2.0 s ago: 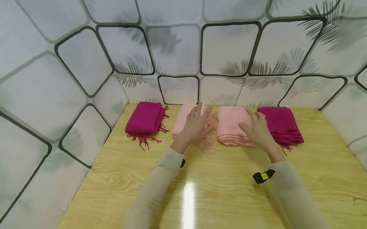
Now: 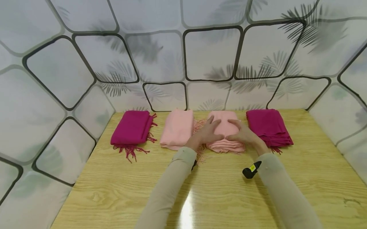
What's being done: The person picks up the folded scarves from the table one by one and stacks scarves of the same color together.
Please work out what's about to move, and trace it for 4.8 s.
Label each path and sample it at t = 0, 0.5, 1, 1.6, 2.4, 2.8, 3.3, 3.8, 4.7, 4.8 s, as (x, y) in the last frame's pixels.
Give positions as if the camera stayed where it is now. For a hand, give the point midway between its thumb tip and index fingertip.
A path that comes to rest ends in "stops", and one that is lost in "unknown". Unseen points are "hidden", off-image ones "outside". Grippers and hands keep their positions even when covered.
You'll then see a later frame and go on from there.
folded light pink scarf: (225, 131) (225, 131) (225, 131) (224, 131) (224, 131) (224, 131) (223, 131) (224, 133) (225, 140) (225, 141)
right hand: (227, 128) (227, 128) (227, 128) (228, 128) (228, 126) (227, 126) (227, 127) (227, 129) (228, 136) (228, 137)

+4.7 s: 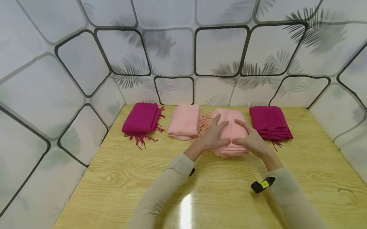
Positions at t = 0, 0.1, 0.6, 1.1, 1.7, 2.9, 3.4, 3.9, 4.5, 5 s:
folded light pink scarf: (231, 132) (231, 133) (231, 136) (233, 142) (235, 147) (235, 155) (235, 156) stops
left hand: (229, 131) (229, 132) (230, 136) (231, 141) (234, 146) (234, 155) (233, 156) stops
right hand: (233, 129) (233, 130) (234, 134) (236, 139) (238, 144) (238, 152) (237, 154) stops

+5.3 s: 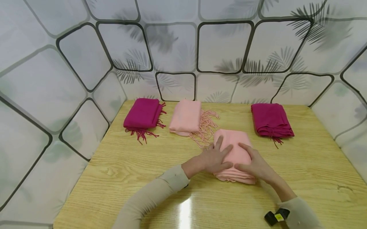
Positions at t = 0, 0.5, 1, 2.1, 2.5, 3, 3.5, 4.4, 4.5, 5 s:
right hand: (236, 153) (237, 154) (238, 154) (250, 142) (265, 129) (280, 119) (281, 117) (279, 116) stops

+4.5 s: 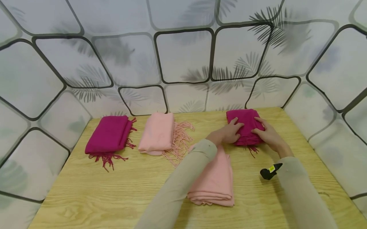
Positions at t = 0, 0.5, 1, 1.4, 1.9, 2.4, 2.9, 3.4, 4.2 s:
folded magenta scarf: (245, 127) (245, 127) (244, 127) (244, 127) (243, 127) (243, 128) (243, 126) (242, 122) (233, 119)
left hand: (242, 129) (242, 130) (241, 130) (242, 124) (239, 125) (240, 126) (240, 123) (239, 119) (231, 116)
right hand: (253, 123) (252, 124) (250, 123) (250, 124) (250, 124) (249, 125) (249, 122) (249, 119) (241, 116)

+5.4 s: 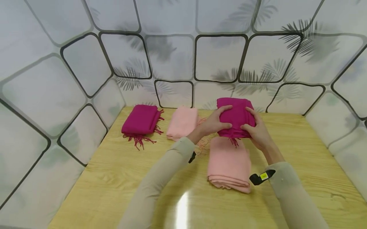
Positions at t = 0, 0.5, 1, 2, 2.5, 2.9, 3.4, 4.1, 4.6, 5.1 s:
folded magenta scarf: (235, 118) (226, 119) (219, 122) (202, 130) (197, 132) (194, 133) (192, 135) (188, 138) (185, 141) (182, 147)
left hand: (233, 115) (223, 116) (215, 119) (198, 128) (192, 130) (189, 132) (187, 133) (183, 136) (180, 139) (177, 146)
right hand: (242, 115) (232, 117) (226, 120) (210, 129) (204, 132) (202, 133) (199, 135) (195, 140) (192, 146) (189, 151)

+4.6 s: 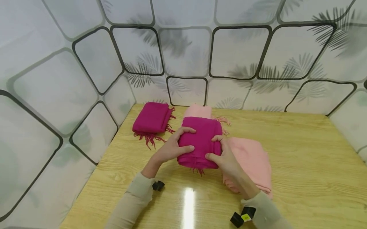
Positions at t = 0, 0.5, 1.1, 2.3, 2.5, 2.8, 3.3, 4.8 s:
folded magenta scarf: (200, 142) (197, 148) (193, 154) (193, 157) (193, 157) (193, 157) stops
left hand: (195, 140) (192, 147) (188, 155) (189, 158) (189, 158) (188, 159) (187, 160) (183, 152)
right hand: (208, 148) (204, 153) (200, 160) (198, 156) (198, 157) (198, 158) (197, 159) (208, 157)

